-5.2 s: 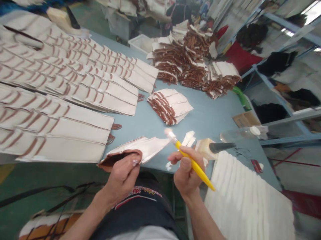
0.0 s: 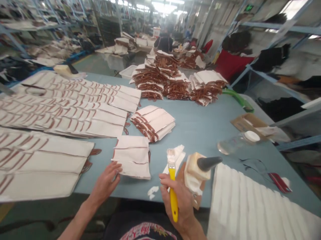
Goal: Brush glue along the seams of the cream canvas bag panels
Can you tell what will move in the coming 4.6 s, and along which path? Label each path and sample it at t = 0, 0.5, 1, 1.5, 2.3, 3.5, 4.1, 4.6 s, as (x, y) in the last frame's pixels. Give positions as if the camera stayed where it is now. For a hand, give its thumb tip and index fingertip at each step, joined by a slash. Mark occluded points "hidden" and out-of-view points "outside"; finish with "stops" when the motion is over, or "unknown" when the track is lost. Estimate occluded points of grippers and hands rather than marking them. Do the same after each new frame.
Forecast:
yellow-handled glue brush: (173, 185) (150, 198) (138, 202) (118, 166) (95, 202) (109, 220) (137, 238) outside
cream canvas bag panel with brown trim: (132, 157) (127, 169) (126, 170) (94, 187) (76, 199) (92, 220) (84, 238) outside
left hand: (118, 174)/(122, 172) (112, 167)/(109, 164) (118, 157)/(115, 156) (78, 201)/(73, 201) (70, 197)/(75, 192) (84, 230)/(90, 234) outside/(67, 239) outside
right hand: (164, 187)/(161, 183) (142, 199)/(139, 195) (130, 203)/(127, 198) (105, 174)/(109, 165) (84, 203)/(77, 204) (84, 236)/(87, 233) outside/(115, 239) outside

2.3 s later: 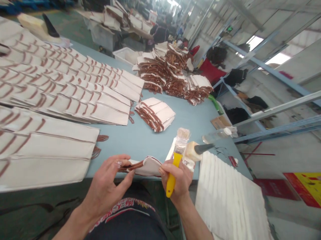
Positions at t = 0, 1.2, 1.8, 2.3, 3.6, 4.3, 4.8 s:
yellow-handled glue brush: (176, 163) (182, 175) (210, 179) (180, 197) hidden (180, 201) (192, 185)
cream canvas bag panel with brown trim: (144, 167) (161, 181) (167, 188) (152, 209) (140, 192) (143, 190) (137, 182)
left hand: (130, 168)/(131, 165) (153, 189)/(151, 193) (149, 208)/(146, 194) (151, 213)/(151, 227) (127, 216)/(131, 236) (134, 206)/(134, 228) (132, 197)/(136, 214)
right hand: (161, 167)/(160, 167) (171, 185)/(170, 184) (190, 189)/(191, 184) (167, 209)/(165, 206) unknown

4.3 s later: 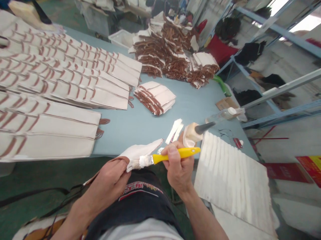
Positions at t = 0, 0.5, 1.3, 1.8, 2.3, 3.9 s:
yellow-handled glue brush: (165, 157) (176, 144) (160, 130) (164, 133) (178, 124) (180, 144)
cream canvas bag panel with brown trim: (134, 154) (130, 148) (140, 142) (144, 142) (151, 144) (137, 146)
left hand: (126, 165)/(125, 180) (125, 159)/(127, 171) (139, 143)/(136, 147) (142, 142)/(141, 146) (145, 141)/(140, 145) (132, 149)/(125, 162)
right hand: (170, 145)/(162, 157) (179, 131)/(172, 146) (166, 124)/(157, 133) (165, 129)/(157, 135) (173, 122)/(163, 127) (175, 138)/(165, 142)

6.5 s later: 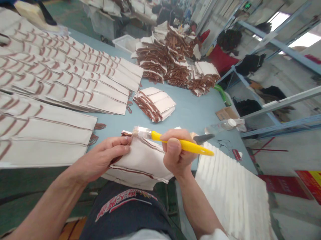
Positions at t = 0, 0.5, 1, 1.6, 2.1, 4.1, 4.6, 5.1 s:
yellow-handled glue brush: (173, 141) (174, 127) (180, 133) (138, 172) (154, 172) (181, 165) (172, 156) (171, 161)
cream canvas bag panel with brown trim: (140, 162) (146, 161) (140, 168) (117, 157) (125, 162) (142, 169) (142, 170) (143, 173)
left hand: (135, 149)/(136, 153) (129, 146)/(136, 153) (129, 165)/(133, 174) (121, 169)/(124, 177) (122, 163)/(123, 173) (137, 153)/(133, 157) (137, 154)/(134, 159) (139, 156)/(138, 159)
right hand: (169, 140)/(160, 141) (173, 124)/(166, 124) (177, 128)/(169, 130) (120, 173)/(118, 179) (146, 166)/(138, 173) (173, 169)/(161, 162) (183, 154)/(169, 158) (168, 170)/(157, 164)

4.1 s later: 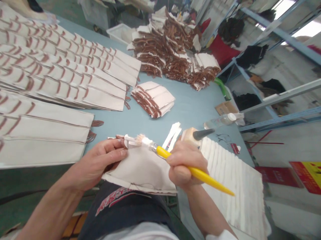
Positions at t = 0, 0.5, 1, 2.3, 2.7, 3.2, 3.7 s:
yellow-handled glue brush: (183, 164) (173, 154) (171, 159) (173, 129) (168, 131) (166, 190) (164, 193)
cream canvas bag panel with brown trim: (141, 168) (141, 169) (143, 172) (144, 159) (137, 159) (126, 164) (129, 159)
left hand: (135, 152)/(132, 155) (135, 153)/(133, 157) (138, 155)/(137, 157) (119, 159)/(127, 158) (127, 169)/(129, 178) (121, 172)/(123, 182) (123, 167)/(128, 177)
right hand: (174, 169)/(161, 161) (184, 152)/(170, 157) (169, 170)/(157, 162) (171, 126)/(164, 126) (168, 128)/(161, 128) (152, 189)/(143, 191) (158, 195)/(145, 197)

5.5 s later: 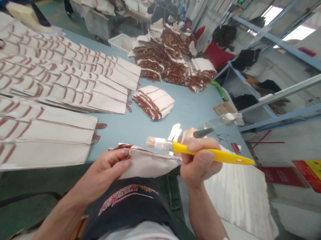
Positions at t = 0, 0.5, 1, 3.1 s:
yellow-handled glue brush: (200, 152) (195, 159) (186, 149) (206, 170)
cream canvas bag panel with brown trim: (146, 162) (145, 162) (147, 162) (156, 155)
left hand: (135, 160)/(141, 159) (134, 157)/(137, 155) (140, 161)/(137, 158) (149, 165)/(151, 169)
right hand: (204, 150)/(187, 152) (195, 159)/(178, 160) (193, 152)/(176, 152) (205, 168)/(193, 164)

